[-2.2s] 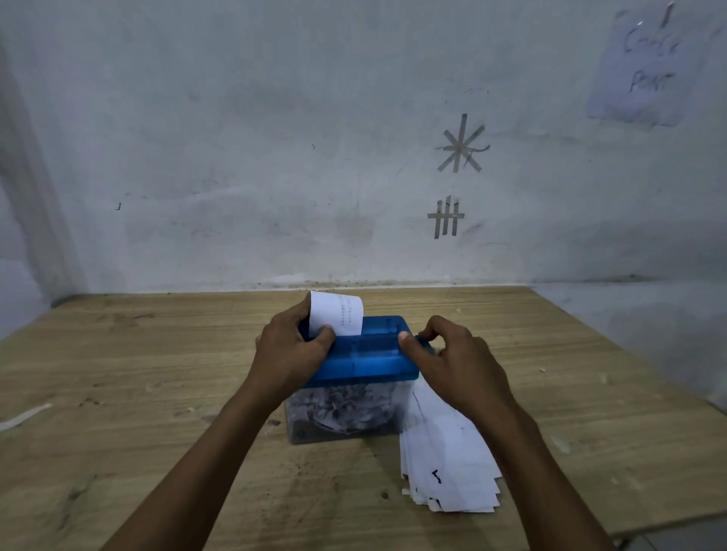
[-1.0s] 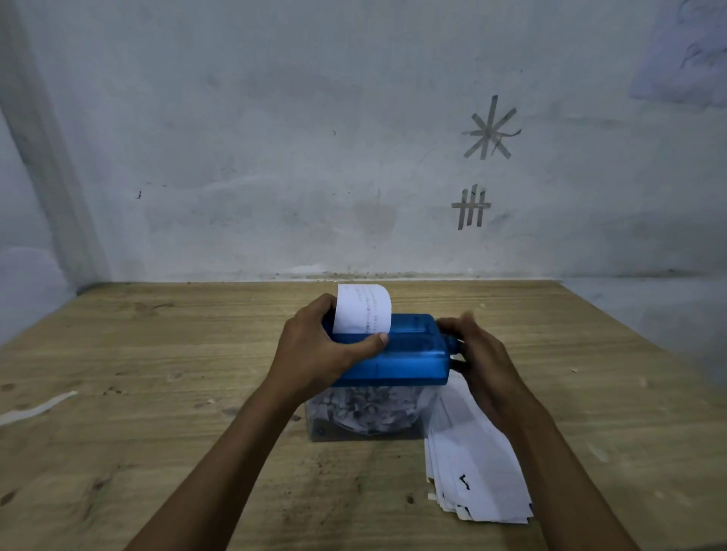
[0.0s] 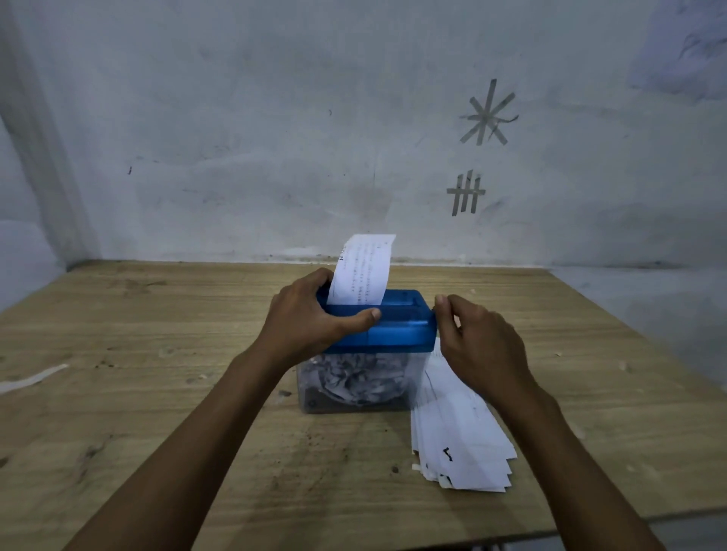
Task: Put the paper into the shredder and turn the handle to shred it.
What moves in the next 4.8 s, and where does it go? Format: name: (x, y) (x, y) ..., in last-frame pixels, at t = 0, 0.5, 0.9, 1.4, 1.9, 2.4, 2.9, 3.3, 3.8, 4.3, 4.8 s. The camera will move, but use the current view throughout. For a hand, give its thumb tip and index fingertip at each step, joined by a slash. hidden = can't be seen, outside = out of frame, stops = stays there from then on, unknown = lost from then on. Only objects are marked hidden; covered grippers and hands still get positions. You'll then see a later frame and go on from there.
shredder crank handle: (437, 323) (436, 315) (426, 312) (430, 335) (430, 304) (426, 341) (436, 317) (430, 308) (429, 340) (432, 303) (427, 312)
white paper slip with writing: (362, 270) (353, 259) (353, 259) (353, 259) (353, 259) (353, 259) (353, 259) (353, 259) (353, 259) hidden hidden
left hand: (381, 314)/(347, 288) (372, 313)/(342, 283) (370, 313)/(340, 285) (373, 317)/(338, 288) (371, 321)/(341, 296) (373, 315)/(339, 294) (371, 321)/(341, 300) (374, 322)/(337, 301) (375, 317)/(340, 292) (369, 324)/(342, 296) (377, 335)/(345, 294)
right hand: (442, 296)/(439, 322) (424, 294)/(428, 313) (412, 290)/(413, 311) (442, 331)/(437, 374) (438, 241)/(427, 271) (431, 325)/(418, 346) (466, 255)/(451, 304) (443, 247)/(428, 271) (436, 331)/(424, 355) (441, 245)/(437, 266) (431, 271)/(423, 286)

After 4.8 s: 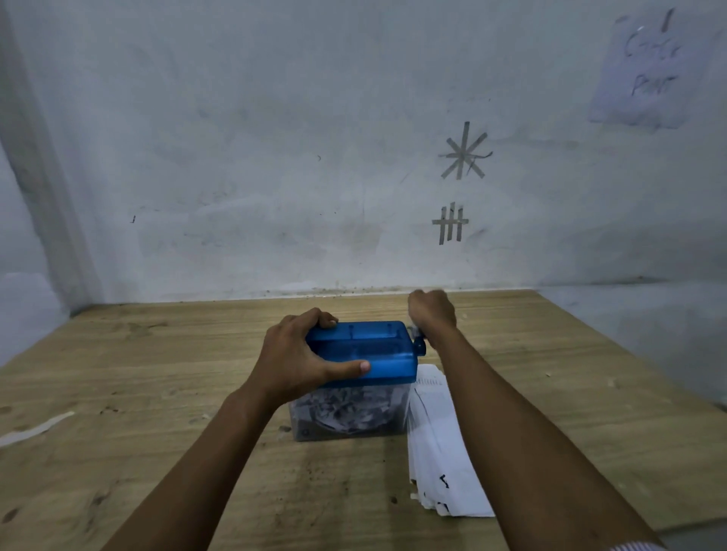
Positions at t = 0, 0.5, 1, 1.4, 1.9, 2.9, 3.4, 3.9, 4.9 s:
shredder crank handle: (418, 340) (420, 361) (423, 365) (423, 365) (423, 365) (422, 352) (421, 345) (422, 343) (433, 332)
white paper slip with printed marks: (446, 443) (446, 443) (461, 440) (466, 401) (464, 355) (325, 313) (330, 315) (331, 320) (326, 321)
left hand: (369, 366)/(338, 327) (369, 359)/(337, 323) (368, 359)/(336, 322) (368, 359)/(337, 320) (369, 359)/(339, 321) (332, 321)/(327, 297) (326, 321)/(329, 300) (327, 322)/(329, 304) (354, 344)/(332, 307)
right hand: (420, 300)/(413, 314) (437, 345)/(430, 378) (448, 418)/(475, 410) (466, 403)/(472, 407) (479, 319)/(483, 315) (342, 315)/(366, 272) (395, 332)/(414, 366) (398, 327)/(422, 333) (428, 316)/(418, 333)

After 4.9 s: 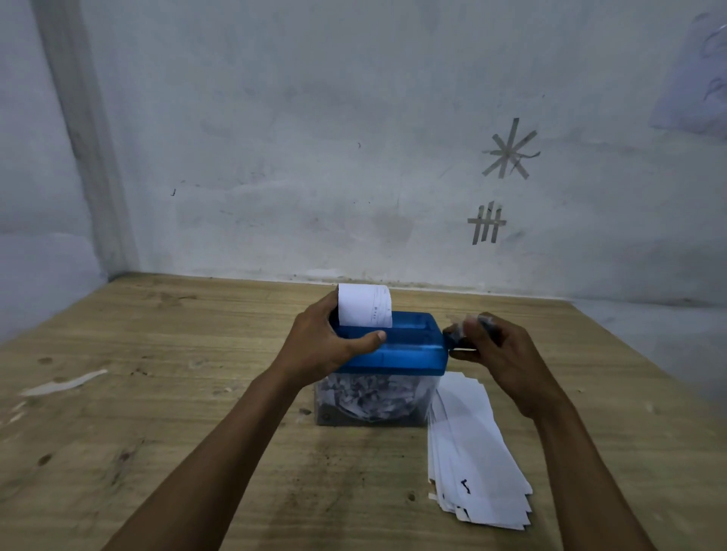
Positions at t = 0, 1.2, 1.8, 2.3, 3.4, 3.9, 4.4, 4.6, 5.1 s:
shredder crank handle: (465, 333) (457, 337) (451, 368) (460, 343) (463, 346) (457, 345) (456, 371) (464, 350) (459, 351)
white paper slip with printed marks: (366, 307) (369, 290) (369, 290) (369, 290) (369, 290) (369, 290) (369, 290) hidden hidden
left hand: (384, 336)/(364, 297) (394, 350)/(374, 307) (399, 345)/(363, 304) (399, 346)/(370, 310) (397, 347)/(367, 322) (399, 347)/(367, 318) (400, 353)/(374, 318) stops
right hand: (464, 315)/(450, 332) (468, 272)/(465, 300) (455, 361)/(447, 387) (485, 308)/(479, 355) (497, 292)/(481, 337) (447, 310)/(444, 314) (457, 368)/(447, 390) (488, 319)/(476, 363) (442, 331)/(438, 335)

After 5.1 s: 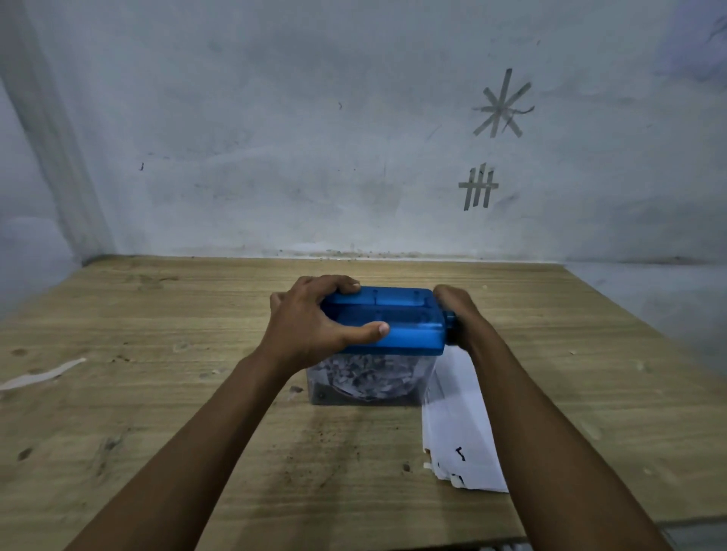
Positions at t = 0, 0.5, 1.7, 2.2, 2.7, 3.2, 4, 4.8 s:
shredder crank handle: (450, 322) (446, 337) (452, 333) (452, 333) (452, 333) (438, 312) (434, 312) (435, 326)
blue-lidded paper shredder: (375, 348) (371, 344) (358, 337) stops
white paper slip with writing: (462, 420) (462, 420) (524, 441) (549, 398) (485, 275) (348, 244) (339, 270) (341, 266)
left hand: (384, 327)/(362, 290) (384, 321)/(357, 289) (491, 447)/(494, 414) (488, 385)/(487, 395) (408, 294)/(404, 252) (334, 255)/(328, 240) (331, 280)/(327, 260) (334, 277)/(331, 257)
right hand: (433, 301)/(428, 306) (445, 330)/(438, 356) (530, 374)/(518, 378) (536, 375)/(525, 375) (504, 352)/(493, 351) (408, 289)/(418, 301) (405, 296)/(410, 314) (402, 298)/(428, 298)

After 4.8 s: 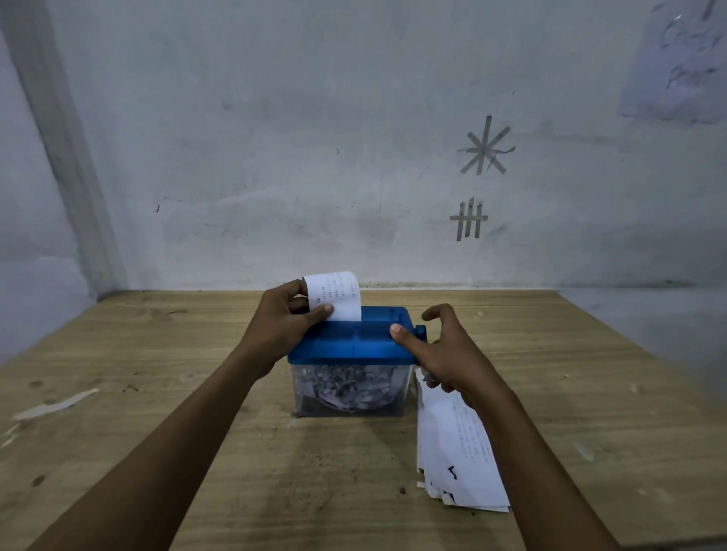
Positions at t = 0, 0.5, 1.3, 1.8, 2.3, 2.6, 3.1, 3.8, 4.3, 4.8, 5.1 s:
shredder crank handle: (424, 350) (420, 335) (427, 324) (423, 359) (423, 330) (430, 343) (426, 362) (429, 324) (430, 347) (440, 360) (438, 350)
blue-lidded paper shredder: (352, 361) (352, 361) (357, 363) (357, 363) (359, 363) (358, 362) (359, 367) (363, 362) stops
white paper slip with writing: (334, 296) (331, 301) (331, 301) (328, 302) (335, 279) (338, 289) stops
left hand: (331, 306)/(329, 289) (335, 314)/(330, 292) (333, 315)/(330, 303) (362, 328)/(331, 304) (363, 331)/(335, 309) (364, 331)/(340, 303) (361, 327)/(339, 309) (365, 327)/(348, 309) (365, 326)/(338, 313) (367, 327)/(343, 309) (369, 328)/(346, 309)
right hand: (394, 325)/(420, 325) (388, 315)/(415, 336) (411, 310)/(411, 334) (432, 370)/(421, 393) (425, 265)/(427, 310) (409, 321)/(405, 339) (433, 335)/(428, 378) (418, 267)/(423, 304) (424, 317)/(414, 349) (420, 315)/(436, 362) (426, 292)/(440, 318)

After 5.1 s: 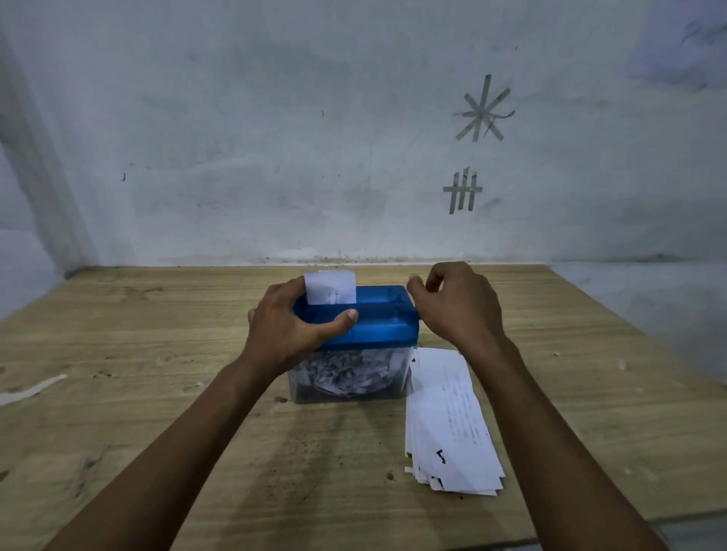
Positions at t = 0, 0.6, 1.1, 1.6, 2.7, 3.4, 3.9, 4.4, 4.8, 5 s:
shredder crank handle: (427, 332) (424, 312) (419, 348) hidden (402, 326) stops
blue-lidded paper shredder: (353, 344) (354, 343) (353, 343) (352, 342) (334, 338) (327, 338) stops
white paper slip with black mark: (452, 420) (452, 420) (452, 420) (452, 420) (452, 420) (452, 420) (465, 417) (465, 417) (474, 404) (475, 393)
left hand: (355, 310)/(331, 288) (352, 313)/(324, 295) (350, 311)/(321, 296) (353, 311)/(326, 295) (330, 302)/(306, 288) (419, 402)/(410, 385) (468, 444)/(468, 416) (468, 419)/(467, 418) (470, 396)/(478, 383) (460, 394)/(476, 385)
right hand: (416, 270)/(430, 298) (396, 269)/(400, 287) (412, 299)/(410, 348) (402, 284)/(424, 299) (410, 312)/(401, 337) (500, 340)/(480, 373) (508, 346)/(489, 379) (510, 347)/(491, 382) (506, 345)/(494, 392) (512, 349)/(495, 394)

